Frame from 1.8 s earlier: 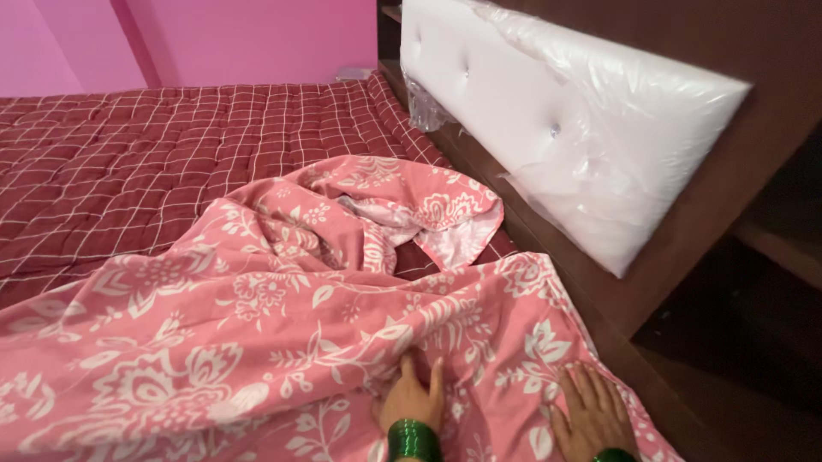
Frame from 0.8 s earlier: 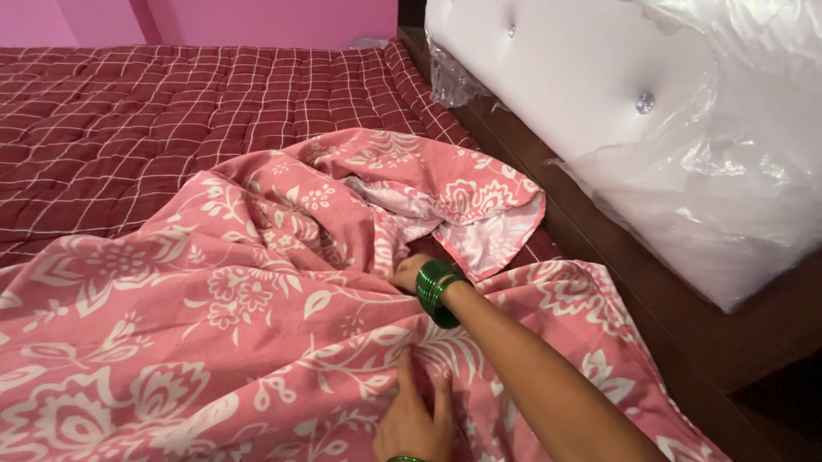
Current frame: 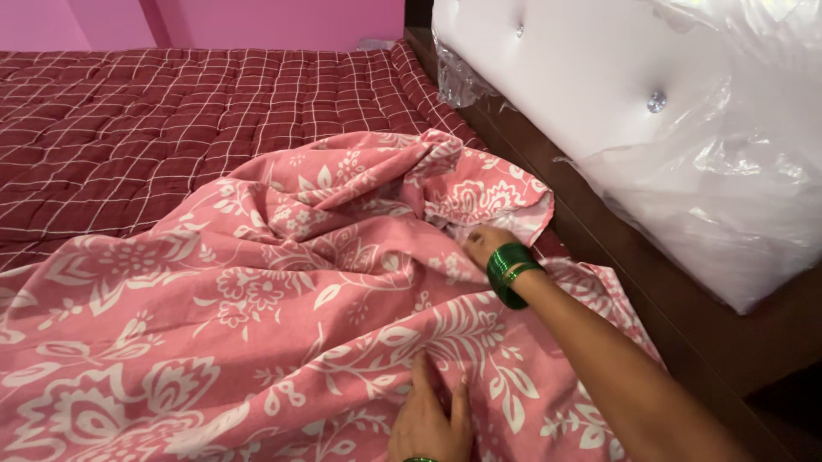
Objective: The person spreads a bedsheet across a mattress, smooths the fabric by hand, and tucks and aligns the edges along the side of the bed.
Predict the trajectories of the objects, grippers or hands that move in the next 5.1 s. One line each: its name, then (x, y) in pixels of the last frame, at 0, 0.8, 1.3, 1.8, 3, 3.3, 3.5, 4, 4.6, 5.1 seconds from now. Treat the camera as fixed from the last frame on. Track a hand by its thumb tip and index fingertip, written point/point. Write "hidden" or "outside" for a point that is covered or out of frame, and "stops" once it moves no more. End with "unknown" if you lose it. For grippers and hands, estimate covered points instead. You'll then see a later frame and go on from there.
pink floral bedsheet: (315, 314) (295, 322) (305, 321) (311, 304) (325, 319) (324, 320) (328, 316) (324, 315) stops
left hand: (463, 382)/(416, 345) (486, 397)/(452, 353) (486, 392)/(453, 347) (479, 396)/(448, 355) (503, 426)/(466, 371) (497, 422)/(462, 370) (492, 417)/(460, 367) (495, 413)/(462, 367) (492, 408)/(460, 363) (500, 411)/(472, 364)
right hand: (464, 245)/(474, 237) (476, 167)/(484, 162) (433, 281)/(450, 252) (504, 162)/(501, 150) (498, 290)/(493, 271) (544, 324)/(569, 293) (541, 309)/(579, 288) (516, 296)/(564, 293) (521, 300)/(560, 311) (543, 283)/(552, 284)

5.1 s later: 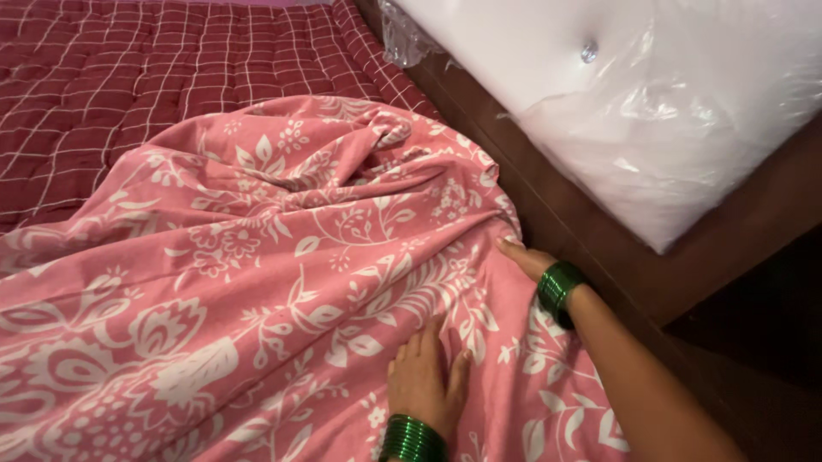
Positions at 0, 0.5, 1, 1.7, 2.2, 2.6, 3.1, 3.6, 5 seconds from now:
pink floral bedsheet: (283, 289) (285, 292) (289, 293) (298, 301) (303, 336) (296, 434) outside outside outside
left hand: (464, 356)/(437, 316) (465, 366)/(419, 324) (463, 368)/(419, 327) (454, 358)/(410, 327) (440, 346)/(404, 321) outside/(590, 409) outside outside outside
right hand: (501, 241)/(509, 243) (532, 305)/(568, 292) (545, 324)/(581, 275) (545, 357)/(586, 339) (559, 404)/(603, 341) outside/(670, 444) outside outside outside

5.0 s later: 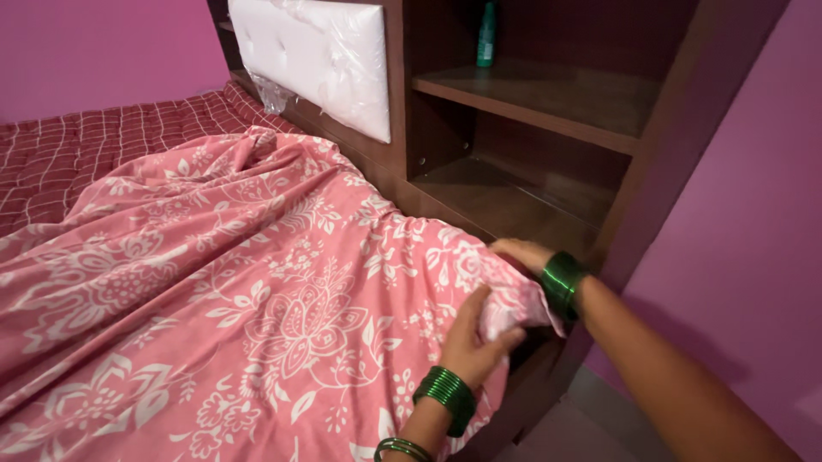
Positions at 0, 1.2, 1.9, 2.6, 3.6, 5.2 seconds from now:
pink floral bedsheet: (231, 289) (252, 276) (250, 273) (243, 278) (208, 315) (196, 311)
left hand: (503, 326)/(479, 284) (565, 244)/(553, 257) (482, 291)/(503, 278) (486, 285)/(471, 230) outside/(410, 378) outside
right hand: (494, 246)/(485, 249) (554, 281)/(531, 272) (572, 302)/(557, 277) (521, 308)/(519, 309) (532, 365)/(477, 308) (523, 354)/(481, 315)

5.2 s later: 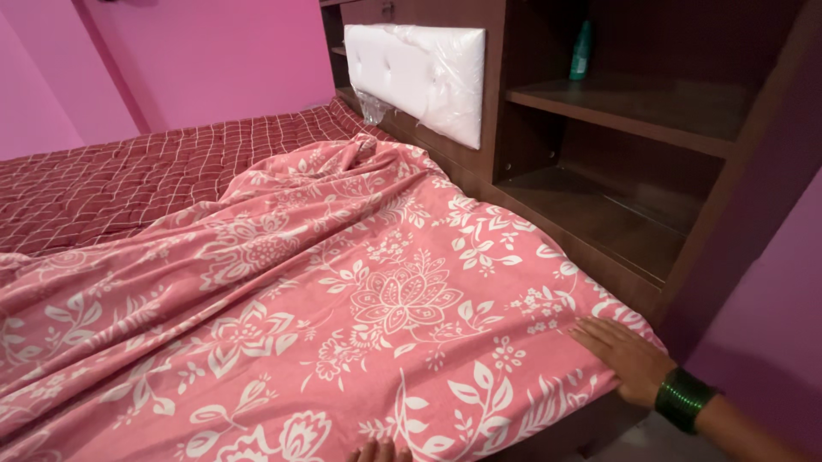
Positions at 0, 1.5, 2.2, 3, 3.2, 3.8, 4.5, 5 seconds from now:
left hand: (408, 451)/(400, 439) (367, 347)/(344, 317) (432, 344)/(413, 313) (420, 380)/(394, 340) (417, 376)/(393, 339) (414, 381)/(389, 341) (412, 393)/(387, 350) (440, 303)/(415, 276)
right hand: (612, 375)/(567, 327) (511, 294)/(513, 265) (479, 284)/(487, 263) (557, 317)/(566, 286) (558, 312)/(569, 281) (565, 312)/(574, 278) (432, 334)/(432, 307) (512, 251)/(535, 237)

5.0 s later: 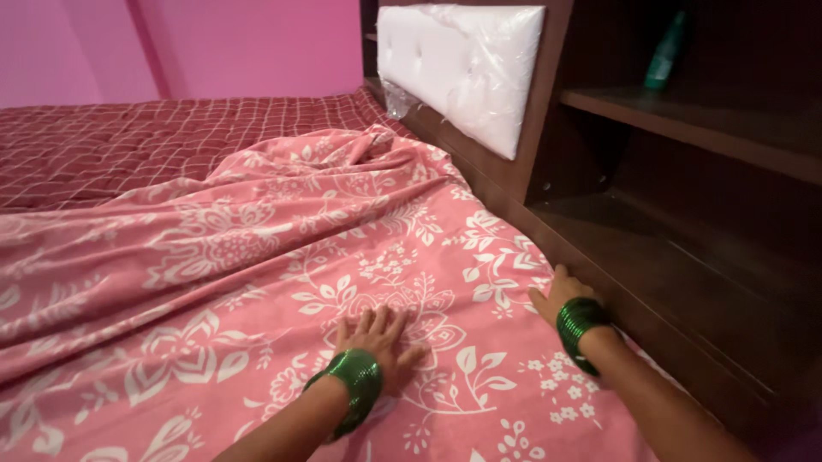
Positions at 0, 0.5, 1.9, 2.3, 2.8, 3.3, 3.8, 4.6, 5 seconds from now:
pink floral bedsheet: (289, 276) (296, 271) (223, 324) (235, 349) (216, 352) (243, 343) (254, 346) (257, 344) (270, 345)
left hand: (431, 349)/(406, 306) (427, 333)/(403, 298) outside/(414, 410) outside/(422, 438) outside/(419, 450) outside/(487, 419) outside/(483, 421) outside/(555, 422) (551, 461)/(558, 407)
right hand: (532, 291)/(562, 277) (518, 277)/(554, 270) (452, 342)/(448, 310) outside/(450, 451) outside/(456, 444) outside/(513, 416) (640, 416)/(602, 380) (692, 452)/(623, 376) (700, 418)/(643, 377)

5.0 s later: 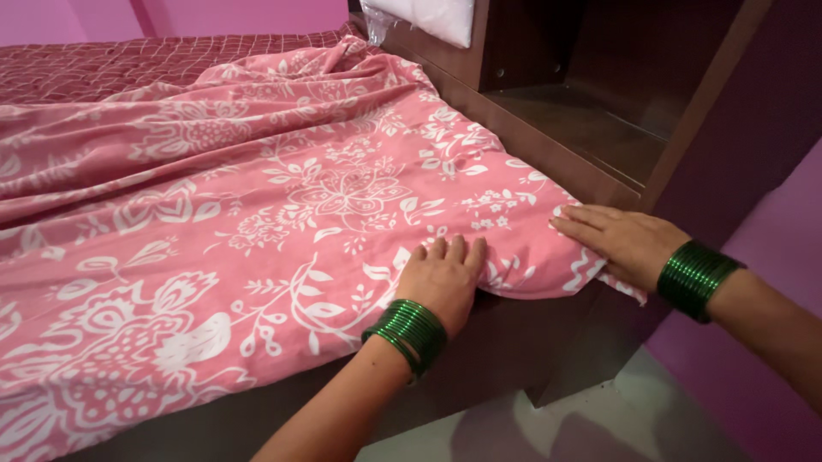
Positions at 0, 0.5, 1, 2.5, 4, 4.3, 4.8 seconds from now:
pink floral bedsheet: (225, 186) (222, 183) (192, 187) (216, 179) (300, 173) (286, 172) (230, 185)
left hand: (464, 277)/(473, 238) (480, 301)/(508, 244) (496, 275)/(496, 239) (537, 297)/(565, 230) (507, 275)/(508, 233) (507, 277)/(511, 235) (493, 289)/(487, 241)
right hand: (600, 252)/(554, 222) (562, 233)/(540, 199) (565, 273)/(529, 219) (572, 306)/(576, 272) (570, 239)/(539, 199) (560, 242)/(535, 210) (586, 258)/(551, 217)

